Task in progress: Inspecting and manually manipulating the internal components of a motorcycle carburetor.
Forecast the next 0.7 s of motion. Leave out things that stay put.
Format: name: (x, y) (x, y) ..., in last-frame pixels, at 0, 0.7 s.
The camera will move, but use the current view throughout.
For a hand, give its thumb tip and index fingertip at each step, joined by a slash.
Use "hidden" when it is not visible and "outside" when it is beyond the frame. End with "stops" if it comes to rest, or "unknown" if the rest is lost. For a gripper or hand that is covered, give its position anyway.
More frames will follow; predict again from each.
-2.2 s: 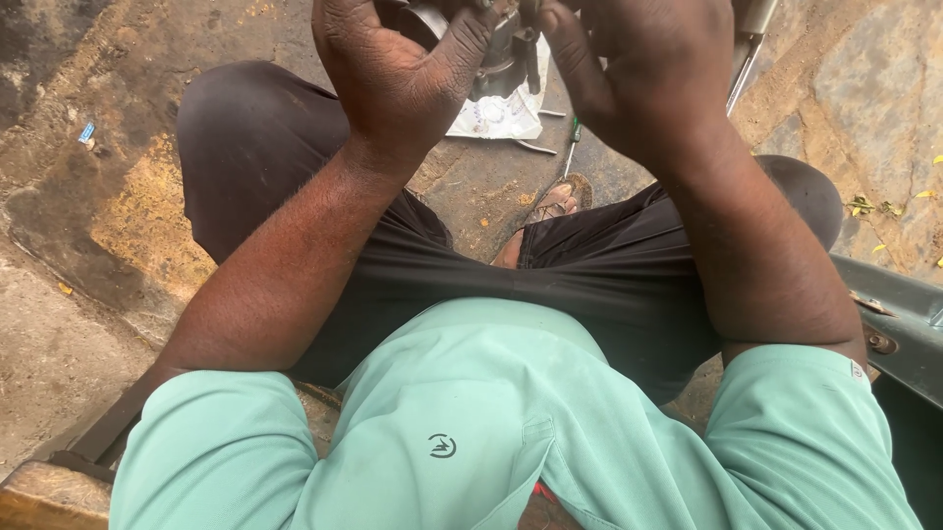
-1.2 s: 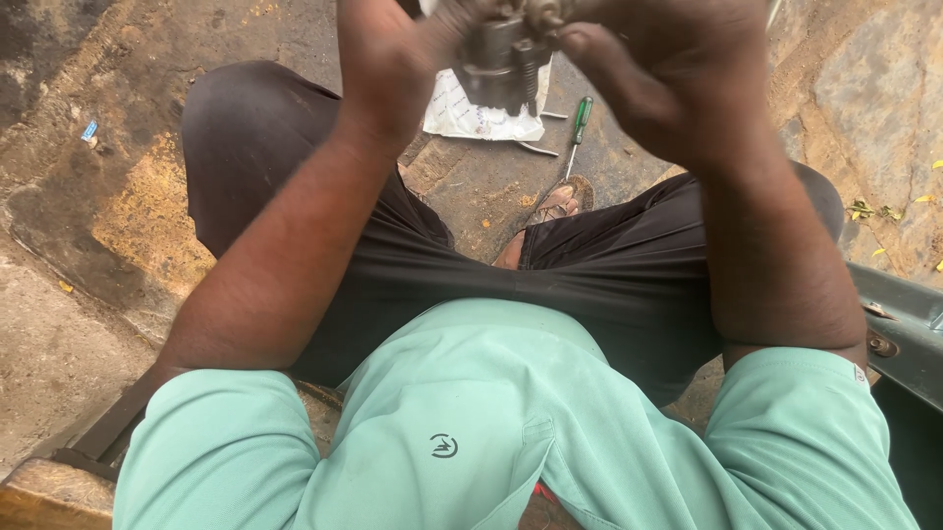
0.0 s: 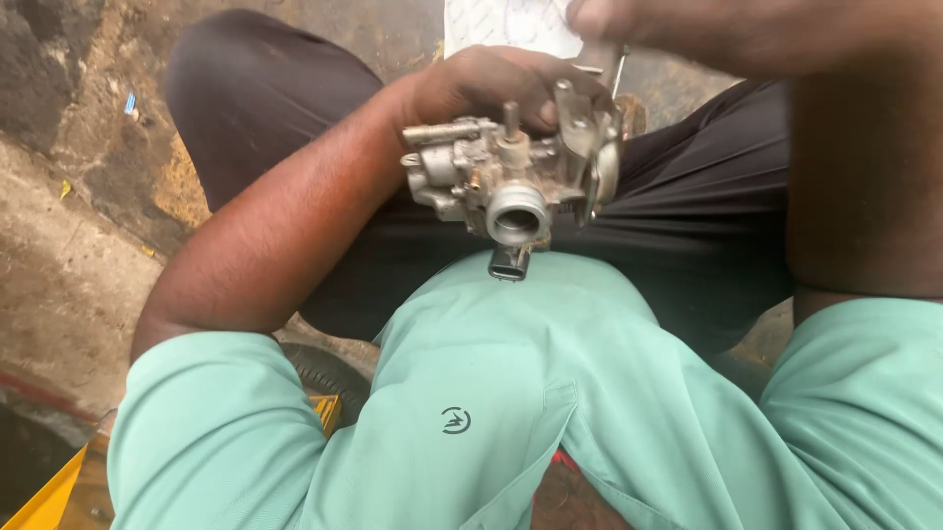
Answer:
metal motorcycle carburetor: (516, 162) (535, 140)
left hand: (541, 110)/(598, 119) (556, 75)/(581, 86)
right hand: (576, 56)/(564, 38) (568, 85)/(569, 77)

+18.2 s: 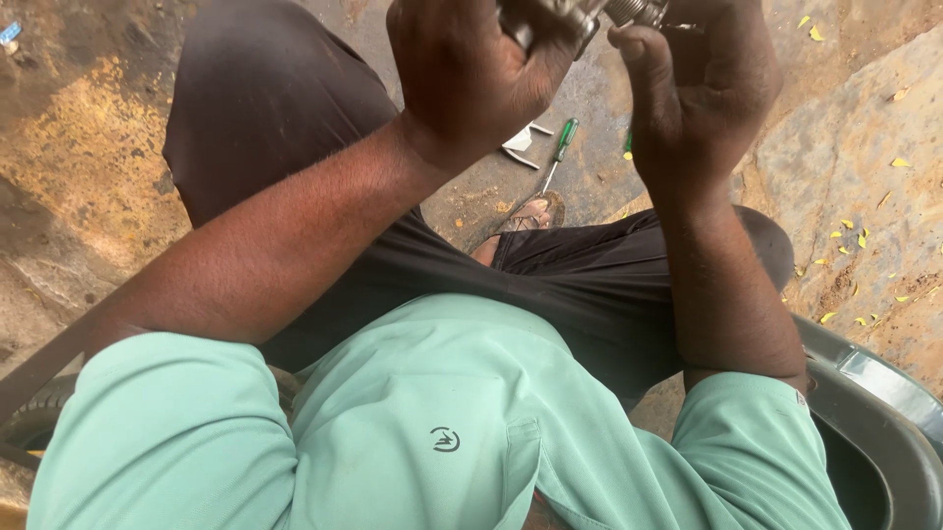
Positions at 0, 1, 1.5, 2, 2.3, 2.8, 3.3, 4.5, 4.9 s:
metal motorcycle carburetor: (567, 15) outside outside outside (400, 18) (305, 88) (301, 146) (351, 176) (353, 164)
left hand: (589, 12)/outside (594, 2)/outside outside outside (431, 44)/outside (359, 125)/(220, 64) (333, 178)/(220, 106) (357, 122)/(338, 89) (352, 130)/(323, 85)
right hand: (627, 38)/(654, 2) (630, 42)/outside (618, 40)/outside (519, 51)/outside (459, 35)/outside (379, 84)/(366, 31) (352, 144)/(335, 95) (351, 132)/(322, 117) (352, 123)/(362, 109)

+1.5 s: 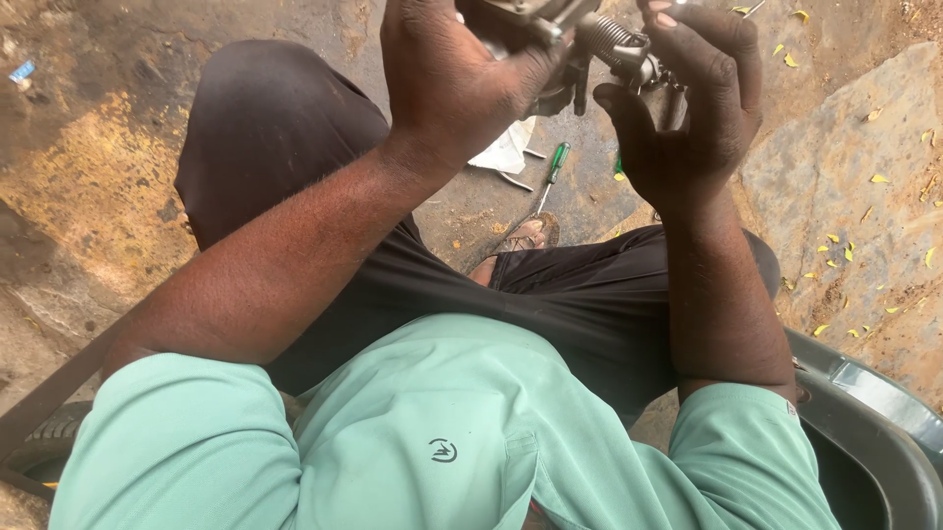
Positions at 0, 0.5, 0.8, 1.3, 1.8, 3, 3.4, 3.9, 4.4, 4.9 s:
metal motorcycle carburetor: (567, 41) (409, 38) (397, 67) (311, 129) (308, 181) (353, 207) (355, 197) (347, 197) (328, 212) (321, 206)
left hand: (564, 33)/outside (427, 48)/outside (426, 87)/(325, 38) (360, 161)/(234, 110) (336, 210)/(236, 149) (359, 158)/(342, 130) (354, 166)/(328, 127) (354, 171)/(333, 151) (329, 174)/(335, 135) (327, 181)/(316, 129)
right hand: (594, 82)/(656, 29) (506, 92)/(509, 46) (451, 80)/(453, 18) (378, 124)/(367, 78) (354, 179)/(339, 135) (354, 168)/(328, 155) (355, 160)/(364, 148) (360, 170)/(358, 143) (342, 159)/(310, 166) (340, 169)/(329, 146)

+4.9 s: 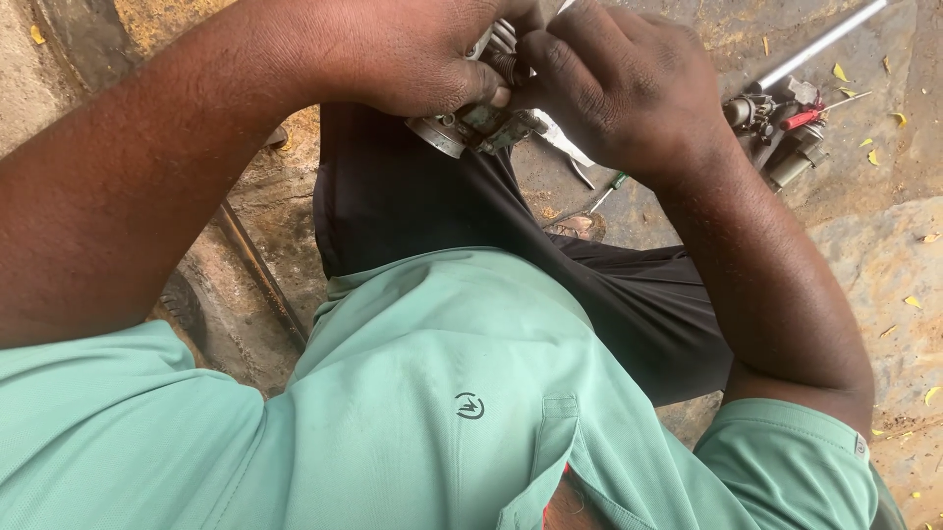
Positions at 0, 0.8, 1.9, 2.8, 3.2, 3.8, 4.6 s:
metal motorcycle carburetor: (479, 110) (480, 115) (476, 121) (472, 122) stops
small metal throttle lever bracket: hidden (707, 49) (556, 98) (567, 83) (572, 89) (533, 97) (519, 96)
left hand: (491, 91)/(501, 37) (504, 98)/(508, 66) (499, 100)/(503, 66) (497, 97)/(499, 63) (498, 97)/(499, 64) (488, 95)/(494, 71) (500, 104)/(495, 80)
right hand: (523, 80)/(542, 48) (693, 7)/outside (603, 81)/(562, 82) (556, 116)/(571, 69) (570, 111)/(578, 65) (505, 129)/(542, 128) (488, 155)/(539, 107)

